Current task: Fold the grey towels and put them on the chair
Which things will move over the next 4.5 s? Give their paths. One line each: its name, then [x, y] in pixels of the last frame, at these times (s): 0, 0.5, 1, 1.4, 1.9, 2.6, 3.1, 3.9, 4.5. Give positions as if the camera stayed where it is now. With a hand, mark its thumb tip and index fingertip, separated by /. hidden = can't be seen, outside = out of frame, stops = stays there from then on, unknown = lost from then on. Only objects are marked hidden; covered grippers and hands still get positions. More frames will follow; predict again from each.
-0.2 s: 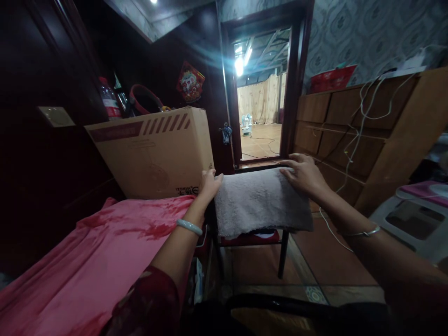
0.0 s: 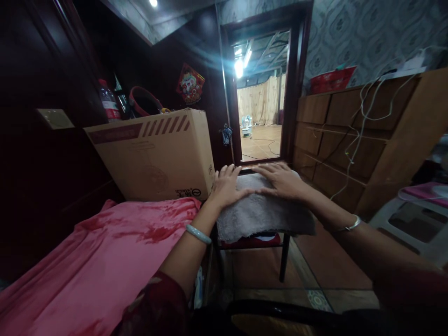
grey towel: [262, 203] [260, 203] [262, 206] [260, 207] [258, 214] [258, 214] hidden hidden hidden
left hand: [251, 189]/[241, 169] [255, 203]/[245, 178] [235, 213]/[226, 185] [158, 272]/[157, 249] outside outside outside unknown
right hand: [255, 187]/[252, 169] [255, 198]/[252, 176] [256, 197]/[253, 177] [256, 198]/[253, 176] [249, 207]/[240, 185] outside outside outside outside

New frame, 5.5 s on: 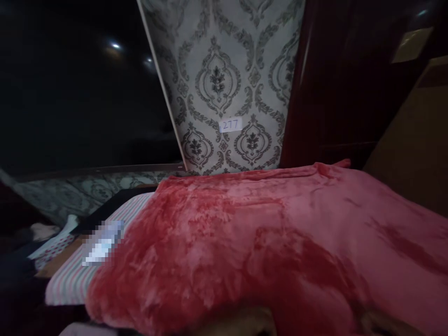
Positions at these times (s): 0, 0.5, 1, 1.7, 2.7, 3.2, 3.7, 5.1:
pink plush blanket: [266, 243] [256, 235] [256, 236] [247, 237] [249, 240] [251, 242] [250, 231] [241, 213]
left hand: outside [148, 260]/[152, 257] [105, 272]/[101, 277] [75, 281]/[72, 288] [67, 288]/[63, 297] [76, 294]/[72, 305] [142, 241]/[142, 232] [164, 180]/[162, 181]

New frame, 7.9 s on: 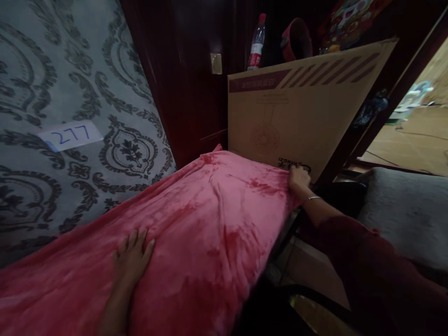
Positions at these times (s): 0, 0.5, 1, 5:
pink plush blanket: [178, 243] [178, 243] [175, 243] [192, 242]
right hand: [293, 174]/[291, 173] [302, 174]/[301, 176] [256, 176]/[255, 171] [224, 165]/[223, 161]

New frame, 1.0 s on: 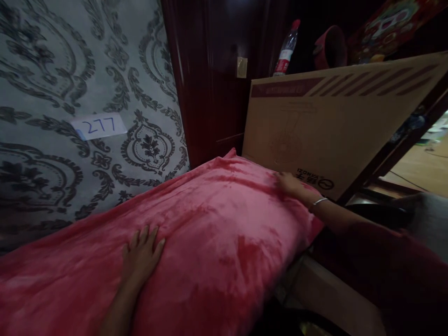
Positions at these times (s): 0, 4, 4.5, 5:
pink plush blanket: [182, 243] [197, 244] stops
right hand: [273, 185]/[273, 179] [237, 169]/[237, 165] [230, 175]/[229, 172] unknown

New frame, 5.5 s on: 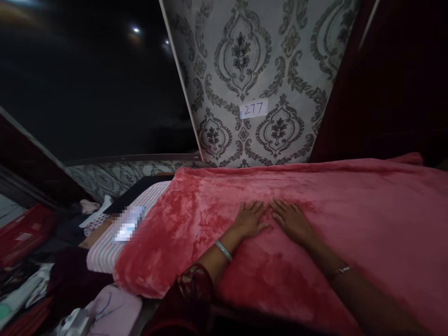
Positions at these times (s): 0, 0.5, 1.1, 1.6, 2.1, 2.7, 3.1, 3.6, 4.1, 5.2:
left hand: [269, 223]/[268, 205] [191, 217]/[187, 208] [158, 205]/[158, 204] [165, 194]/[163, 192] [200, 196]/[197, 191] [232, 206]/[231, 196] [262, 198]/[261, 188] [263, 198]/[262, 189] [262, 198]/[259, 187] [276, 202]/[273, 192]
right hand: [273, 214]/[267, 204] [276, 215]/[271, 205] [275, 216]/[271, 205] [274, 213]/[270, 203] [272, 210]/[269, 201] [388, 224]/[394, 216] [276, 213]/[268, 201] [436, 214]/[436, 206] [279, 203]/[273, 194] [313, 200]/[309, 191]

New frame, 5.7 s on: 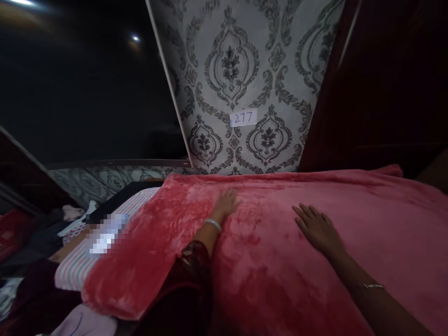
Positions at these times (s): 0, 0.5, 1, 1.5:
left hand: [241, 201]/[236, 194] [203, 201]/[198, 198] [223, 225]/[220, 212] [176, 217]/[173, 209]
right hand: [298, 218]/[293, 208] [298, 217]/[293, 208] [299, 217]/[295, 208] [286, 210]/[284, 202]

